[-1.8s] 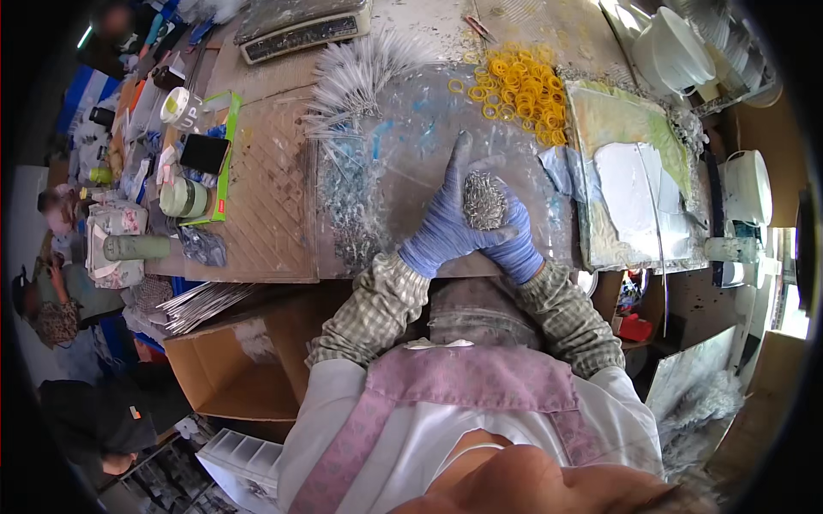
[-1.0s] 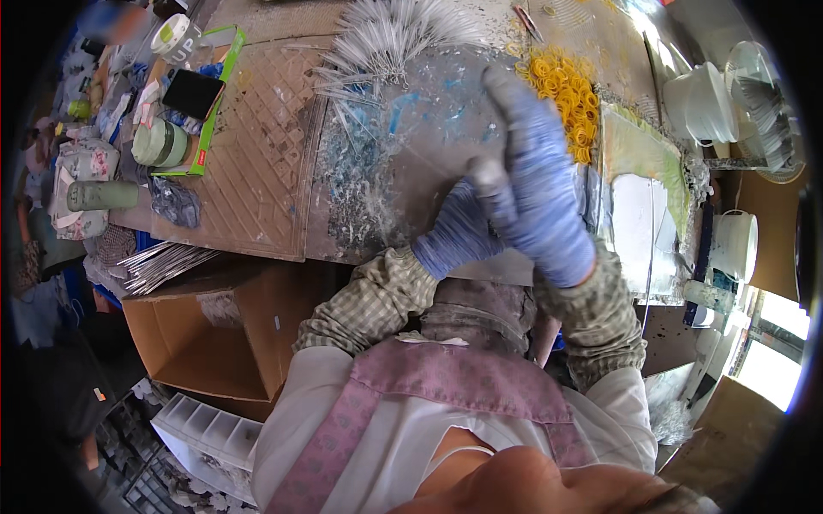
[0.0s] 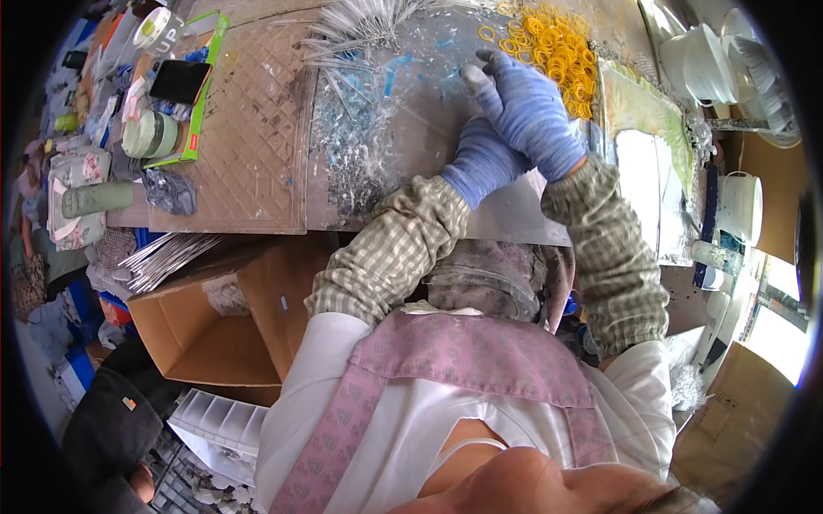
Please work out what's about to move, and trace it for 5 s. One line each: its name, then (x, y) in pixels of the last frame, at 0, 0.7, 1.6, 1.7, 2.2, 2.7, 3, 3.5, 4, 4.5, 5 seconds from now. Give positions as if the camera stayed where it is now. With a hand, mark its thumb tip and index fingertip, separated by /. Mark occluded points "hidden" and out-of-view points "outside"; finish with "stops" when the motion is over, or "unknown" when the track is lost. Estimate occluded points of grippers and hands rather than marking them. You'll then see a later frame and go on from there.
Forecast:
bundle of thin white metal-tipped sticks: hidden hidden (476, 155) (475, 160) (481, 167) (494, 192) (478, 178) (488, 172) (486, 193) (495, 164) (490, 174)
left hand: (538, 135)/(528, 113) (514, 174)/(510, 146) (509, 196)/(496, 137) (493, 192)/(488, 142) (501, 211)/(496, 140) (511, 225)/(514, 148) (507, 211)/(504, 150) (511, 214)/(497, 133) (513, 222)/(505, 151) (516, 218)/(513, 145) (521, 208)/(522, 144)
right hand: (458, 86)/(483, 63) (443, 126)/(459, 63) (460, 195)/(481, 130) (470, 204)/(475, 134) (467, 210)/(475, 142) (470, 207)/(492, 147) (480, 226)/(473, 149) (476, 221)/(478, 143) (465, 208)/(484, 146) (472, 211)/(496, 145) (475, 221)/(493, 142)

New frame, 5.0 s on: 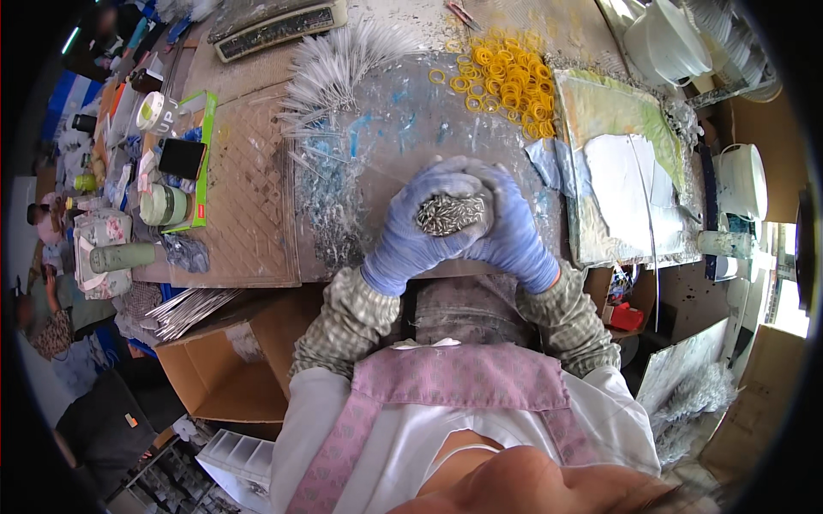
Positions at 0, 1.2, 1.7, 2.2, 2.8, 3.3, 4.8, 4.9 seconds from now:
bundle of thin white metal-tipped sticks: (450, 213) hidden hidden hidden hidden hidden (432, 213) (429, 215)
right hand: (446, 258)/(455, 181) (392, 273)/(401, 184) (387, 250)/(401, 181) (417, 213)/(437, 163) (415, 246)/(430, 189) (367, 268)/(378, 191) (438, 263)/(431, 195) (438, 266)/(429, 194)

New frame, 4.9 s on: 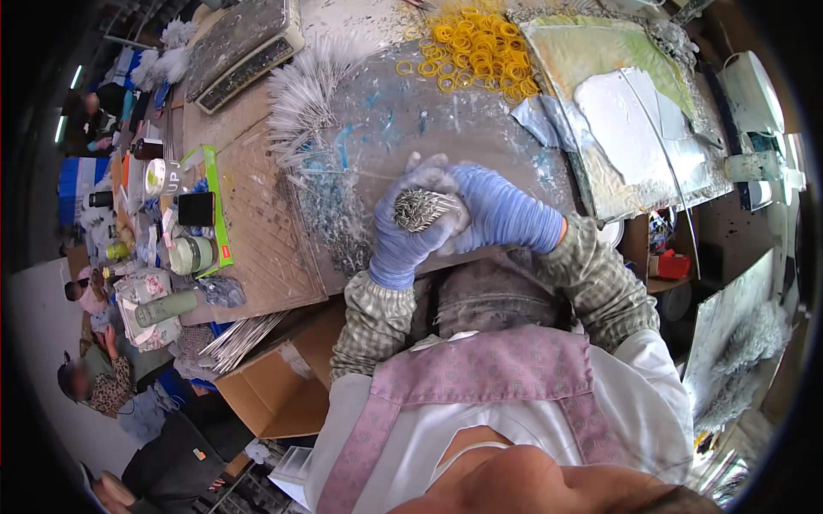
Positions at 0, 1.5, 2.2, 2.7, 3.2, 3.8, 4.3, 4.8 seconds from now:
bundle of thin white metal-tipped sticks: (423, 209) (459, 209) (471, 197) (464, 196) (473, 202) (482, 184) (475, 189) (449, 194)
single thin white stick: hidden hidden hidden hidden hidden (472, 167) (546, 106) (732, 164)
left hand: (456, 224)/(440, 171) (491, 228)/(464, 161) (497, 204)/(467, 153) (496, 202)/(470, 167) (502, 204)/(478, 166) (501, 191)/(477, 158) (492, 190)/(475, 161) (475, 197)/(465, 164)
right hand: (445, 257)/(421, 188) (455, 231)/(436, 174) (458, 221)/(454, 172) (457, 206)/(448, 148) (462, 183)/(453, 153) (479, 160)/(468, 152) (630, 90)/(612, 67) (735, 169)/(731, 168)

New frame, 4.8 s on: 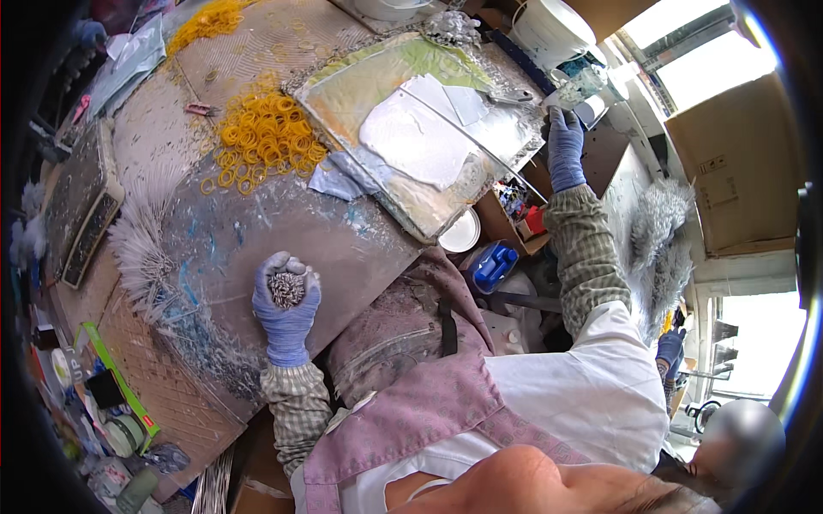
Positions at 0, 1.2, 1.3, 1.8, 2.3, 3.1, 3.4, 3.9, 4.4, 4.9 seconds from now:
bundle of thin white metal-tipped sticks: (287, 288) (261, 306) (275, 305) (274, 309) (287, 306) (280, 293) (279, 282) (279, 292) (294, 275) (304, 266)
left hand: (311, 279)/(287, 255) (287, 284)/(257, 270) (305, 287)/(268, 267) (308, 305)/(275, 270) (320, 307)/(260, 254) (314, 288)/(256, 257) (325, 292)/(264, 252) (316, 284)/(254, 254) (329, 283)/(259, 243) (327, 265)/(293, 238)
right hand: (550, 106)/(546, 107) (302, 336)/(263, 258) (300, 326)/(262, 261) (305, 328)/(261, 262) (330, 329)/(270, 282) (308, 322)/(273, 249) (306, 307)/(275, 260) (306, 321)/(268, 257) (306, 302)/(287, 252) (307, 288)/(283, 252)

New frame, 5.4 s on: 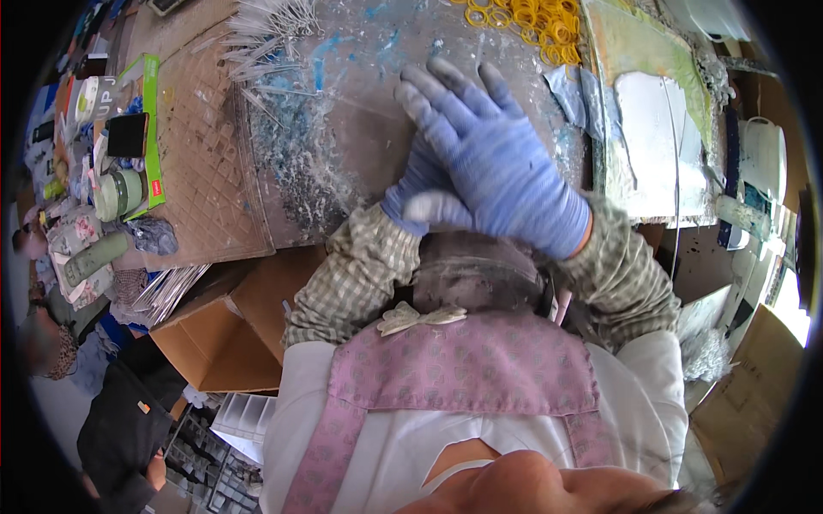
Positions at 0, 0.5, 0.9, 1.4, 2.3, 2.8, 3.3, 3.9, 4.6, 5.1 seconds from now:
bundle of thin white metal-tipped sticks: (481, 133) (480, 128) (480, 125) (304, 166) (432, 165) (658, 92) (653, 107) hidden hidden hidden
left hand: (514, 160)/(501, 98) (512, 137)/(501, 100) (518, 139)/(513, 108) (240, 140)/(252, 116) (467, 166)/(458, 127) (678, 125)/(686, 97) (664, 128)/(672, 103) (668, 129)/(677, 104) (670, 132)/(680, 110) (668, 122)/(678, 101)
right hand: (405, 216)/(408, 84) (488, 235)/(486, 33) (453, 172)/(464, 103) (417, 167)/(433, 88) (456, 195)/(475, 145) (644, 132)/(656, 116) (655, 139)/(658, 122) (657, 144)/(665, 130) (638, 144)/(645, 129) (662, 140)/(667, 122)

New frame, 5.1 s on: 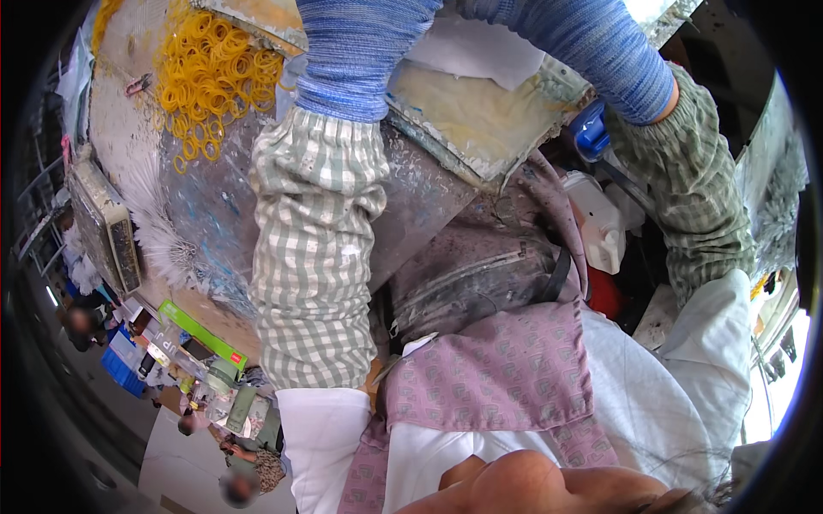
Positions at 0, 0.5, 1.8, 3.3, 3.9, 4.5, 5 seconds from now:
bundle of thin white metal-tipped sticks: hidden hidden hidden outside outside (254, 321) (260, 324)
left hand: outside outside outside outside outside (248, 308)/(227, 309) (256, 312)/(237, 313)
right hand: (439, 5)/outside (431, 22)/outside (448, 10)/outside (455, 28)/outside (464, 38)/outside (266, 104)/(248, 97) (239, 101)/(222, 94)

